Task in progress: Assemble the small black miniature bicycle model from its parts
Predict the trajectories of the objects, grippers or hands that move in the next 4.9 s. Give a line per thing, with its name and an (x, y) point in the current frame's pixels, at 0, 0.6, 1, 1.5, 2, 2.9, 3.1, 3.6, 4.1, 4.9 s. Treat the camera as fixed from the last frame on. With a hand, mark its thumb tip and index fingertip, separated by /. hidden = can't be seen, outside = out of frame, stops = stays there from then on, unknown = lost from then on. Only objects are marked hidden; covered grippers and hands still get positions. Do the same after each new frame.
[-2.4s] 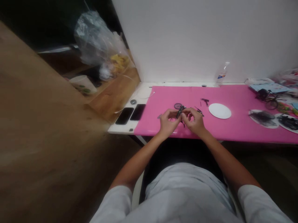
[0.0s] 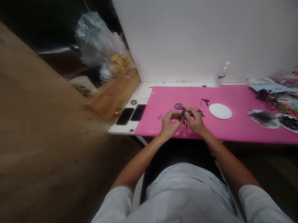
left hand: (185, 118)/(181, 115) (185, 116)/(180, 113) (182, 115)/(177, 111) (181, 115)/(179, 112) (183, 115)/(180, 111) (185, 117)/(183, 108) (184, 117)/(183, 108) (183, 117)/(183, 108) stops

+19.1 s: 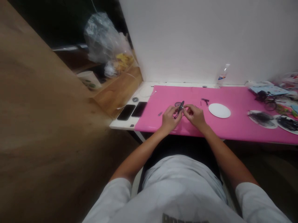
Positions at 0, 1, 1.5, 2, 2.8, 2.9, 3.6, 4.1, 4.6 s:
left hand: (181, 111)/(181, 107) (182, 112)/(182, 108) (182, 111)/(182, 107) (182, 111)/(181, 107) (180, 111)/(181, 104) (180, 110)/(181, 104) (180, 111)/(181, 101) (181, 112)/(184, 102) (184, 116)/(185, 103)

